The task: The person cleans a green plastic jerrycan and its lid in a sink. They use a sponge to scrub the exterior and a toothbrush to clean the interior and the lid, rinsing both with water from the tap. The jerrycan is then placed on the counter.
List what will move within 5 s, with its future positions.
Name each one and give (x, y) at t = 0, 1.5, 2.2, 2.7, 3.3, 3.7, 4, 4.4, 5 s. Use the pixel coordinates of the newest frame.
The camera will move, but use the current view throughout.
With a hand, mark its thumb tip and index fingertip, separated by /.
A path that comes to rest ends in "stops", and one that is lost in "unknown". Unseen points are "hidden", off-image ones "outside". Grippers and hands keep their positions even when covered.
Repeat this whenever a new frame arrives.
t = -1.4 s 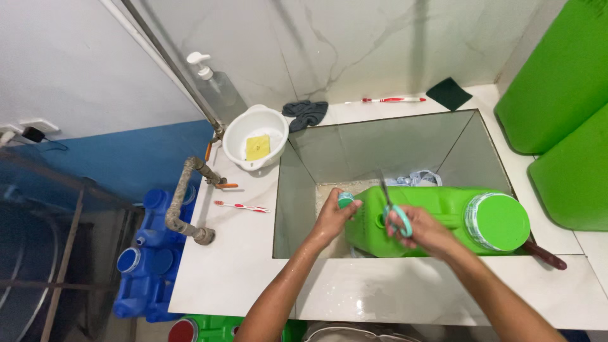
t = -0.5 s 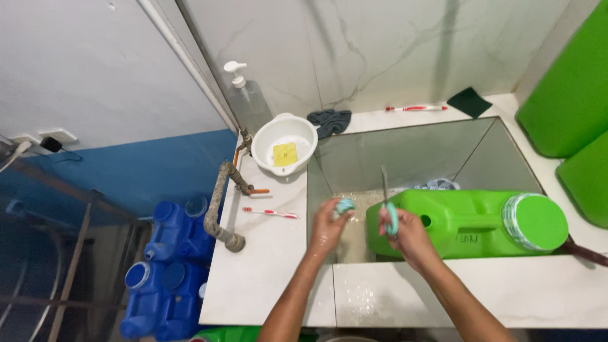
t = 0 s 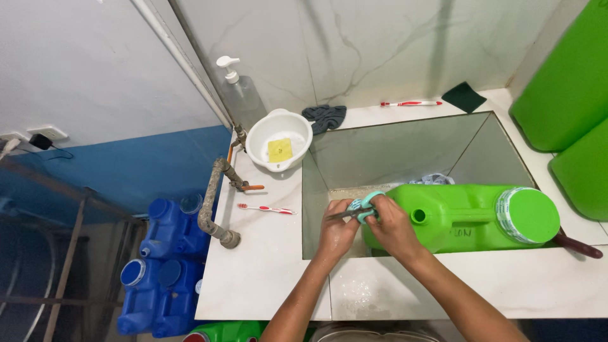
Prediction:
green plastic jerrycan: (451, 219) (449, 223) (372, 231) (372, 230) (369, 229) (358, 232) (380, 232) stops
large green lid: (530, 216) (525, 219) (393, 227) (396, 227) (396, 227) (388, 221) (373, 193) (387, 193) (392, 207)
small green cap: (353, 207) (280, 240) stops
teal-handled scissors: (361, 209) (571, 185) (408, 207) (413, 151) (386, 189) (358, 187) (417, 187) (415, 208) (422, 184)
white and blue plastic seal strip: (503, 216) (500, 217) (378, 209) (414, 225) (410, 244) (392, 240) (359, 173) (373, 171) (380, 183)
left hand: (359, 217)/(355, 204) (320, 215)/(301, 205) (377, 229)/(368, 215) (403, 221)/(378, 202) (387, 222)/(372, 226) (377, 225)/(383, 232) (361, 188)/(358, 180) (379, 189)/(374, 177) (386, 193)/(380, 179)
right hand: (367, 217)/(370, 203) (546, 199)/(560, 196) (395, 207)/(397, 203) (414, 146)/(399, 155) (376, 194)/(379, 195) (350, 192)/(352, 203) (402, 188)/(399, 198) (409, 205)/(403, 227) (405, 194)/(403, 182)

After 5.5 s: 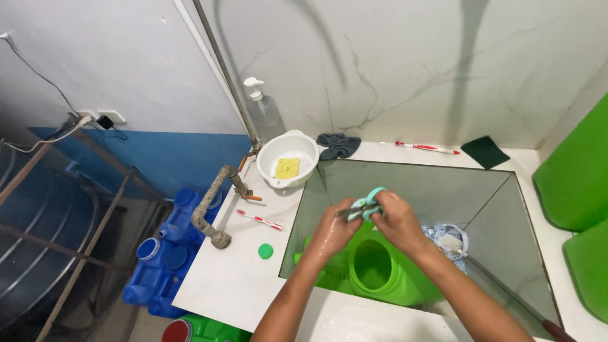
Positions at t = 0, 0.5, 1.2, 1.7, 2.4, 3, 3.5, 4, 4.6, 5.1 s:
large green lid: (361, 223) (342, 190) (290, 166) (293, 181) (256, 184) (331, 201) (314, 186) (311, 183) (325, 186) (315, 202)
teal-handled scissors: (364, 206) (444, 166) (457, 166) (375, 143) (388, 148) stops
yellow and green sponge: (287, 168) (287, 168) (287, 168) (287, 168) (292, 149) (332, 174) (319, 189) (352, 189) (361, 190) (335, 200)
white and blue plastic seal strip: (359, 205) (399, 182) (405, 190) (363, 215) (363, 215) hidden hidden hidden hidden hidden
left hand: (361, 218)/(360, 206) (332, 210)/(324, 187) (288, 190)/(275, 178) (292, 199)/(288, 188) (262, 199)/(256, 181) (317, 189)/(335, 189) (296, 184)/(336, 186) (311, 181)/(330, 180) (309, 184)/(322, 186) (312, 185)/(338, 188)
right hand: (376, 212)/(378, 202) (431, 172)/(434, 171) (450, 168)/(455, 169) (382, 148)/(382, 149) (296, 150)/(295, 133) (334, 189)/(334, 175) (322, 197)/(323, 185) (346, 190)/(352, 184) (349, 186)/(351, 190) (330, 213)/(325, 197)

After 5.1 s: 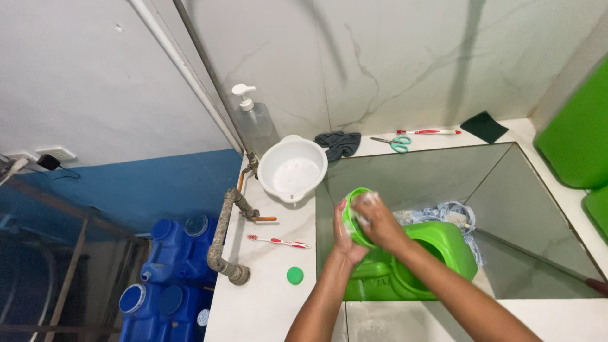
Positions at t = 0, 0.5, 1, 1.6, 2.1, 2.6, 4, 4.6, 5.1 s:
green plastic jerrycan: (409, 265) (409, 265) (409, 265) (409, 265) (409, 265) (409, 265) (415, 250) (404, 231) (382, 231)
large green lid: (359, 217) (290, 246) (286, 263) stops
yellow and green sponge: (364, 207) (340, 201) (343, 179) (300, 167) (343, 155) hidden (417, 195) (417, 162) (389, 232)
white plastic basin: (293, 168) (293, 168) (293, 168) (293, 168) (351, 163) (403, 167) (294, 174) stops
left hand: (341, 197)/(368, 194) (313, 255)/(290, 229) (257, 168)/(242, 168) (253, 163)/(243, 170) (324, 179)/(318, 167) (371, 177)/(359, 166) (405, 247)/(395, 224) (388, 216)/(371, 210) (343, 215)/(319, 204)
right hand: (363, 222)/(355, 206) (348, 186)/(338, 193) (352, 178)/(350, 167) (299, 194)/(293, 173) (353, 179)/(340, 163) (382, 178)/(369, 174) (424, 197)/(410, 197) (413, 176)/(413, 175) (390, 260)/(380, 242)

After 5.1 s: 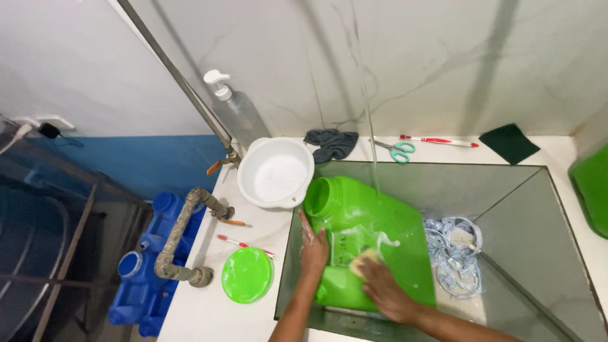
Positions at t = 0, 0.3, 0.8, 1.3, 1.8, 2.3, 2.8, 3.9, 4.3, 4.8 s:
green plastic jerrycan: (371, 245) (368, 242) (362, 256) (366, 262) (364, 260) (362, 263) (362, 261) (363, 255) (362, 255) (395, 255)
yellow and green sponge: (364, 261) (411, 235) (399, 239) (402, 219) (390, 224) (410, 220) (413, 227) (378, 271) (334, 217) (443, 202)
left hand: (322, 227)/(297, 211) (321, 224)/(296, 212) (319, 237)/(306, 242) (320, 244)/(311, 254) (321, 246)/(312, 256) (320, 245)/(311, 256) (321, 247)/(311, 259) (319, 245)/(309, 253) (317, 242)/(308, 248) (376, 248)/(362, 243)
right hand: (365, 288)/(357, 265) (400, 247)/(398, 232) (394, 247)/(398, 237) (404, 222)/(402, 221) (394, 233)/(391, 231) (406, 224)/(408, 225) (406, 227)/(413, 225) (370, 282)/(376, 262) (335, 228)/(329, 211) (451, 210)/(442, 206)

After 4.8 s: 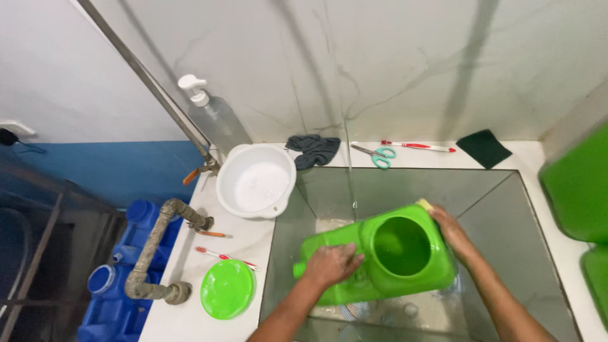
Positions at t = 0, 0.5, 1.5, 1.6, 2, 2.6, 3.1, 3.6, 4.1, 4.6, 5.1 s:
green plastic jerrycan: (380, 258) (372, 269) (347, 271) (348, 269) (347, 270) (351, 268) (352, 266) (375, 265) (377, 265) (372, 270) (386, 273)
yellow and green sponge: (426, 205) (420, 238) (385, 251) (388, 257) (393, 289) (348, 263) (374, 226) (398, 201) (447, 242) (357, 250) (386, 245)
left hand: (361, 252)/(348, 248) (349, 239)/(335, 212) (296, 233)/(284, 238) (296, 233)/(284, 238) (295, 233)/(283, 238) (296, 233)/(284, 237) (307, 230)/(298, 231) (380, 231)/(363, 223) (376, 241)/(361, 228) (340, 223)/(327, 220) (346, 217)/(341, 207)
right hand: (433, 212)/(425, 209) (418, 238)/(411, 235) (389, 263)/(385, 247) (391, 271)/(389, 254) (389, 285)/(384, 272) (352, 279)/(353, 264) (365, 251)/(369, 234) (398, 209)/(402, 204) (434, 220)/(428, 219) (362, 261)/(353, 244) (396, 266)/(383, 234)

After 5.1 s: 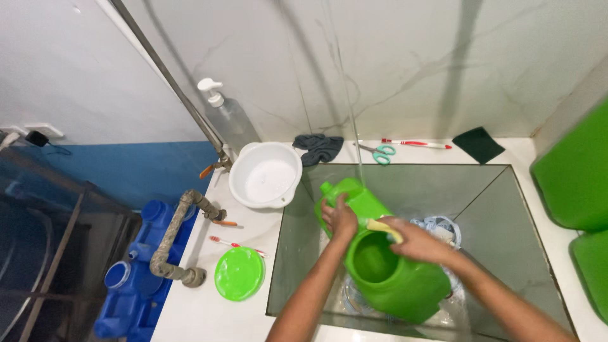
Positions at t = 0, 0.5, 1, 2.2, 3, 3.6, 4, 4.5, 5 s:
green plastic jerrycan: (385, 256) (380, 240) (379, 240) (371, 237) (361, 239) (377, 222) (393, 228) (367, 229) (369, 227)
yellow and green sponge: (384, 229) (395, 190) (384, 191) hidden (271, 182) stops
red and white toothbrush: (416, 143) (416, 143) (416, 143) (416, 143) (416, 143) (416, 143) (416, 143) (404, 134) (421, 153)
left hand: (348, 206)/(344, 197) (358, 224)/(344, 224) (355, 229)/(345, 225) (355, 229)/(347, 222) (340, 226)/(330, 225) (363, 194)/(353, 184) (390, 204)/(385, 186) (346, 214)/(332, 216) (352, 212)/(337, 215)
right hand: (393, 247)/(382, 220) (390, 200)/(397, 189) (387, 193)/(384, 190) (356, 175)/(370, 179) (361, 157)/(361, 162) (358, 154)/(355, 160) (362, 151)/(358, 158) (410, 132)/(408, 130) (439, 171)/(438, 154)

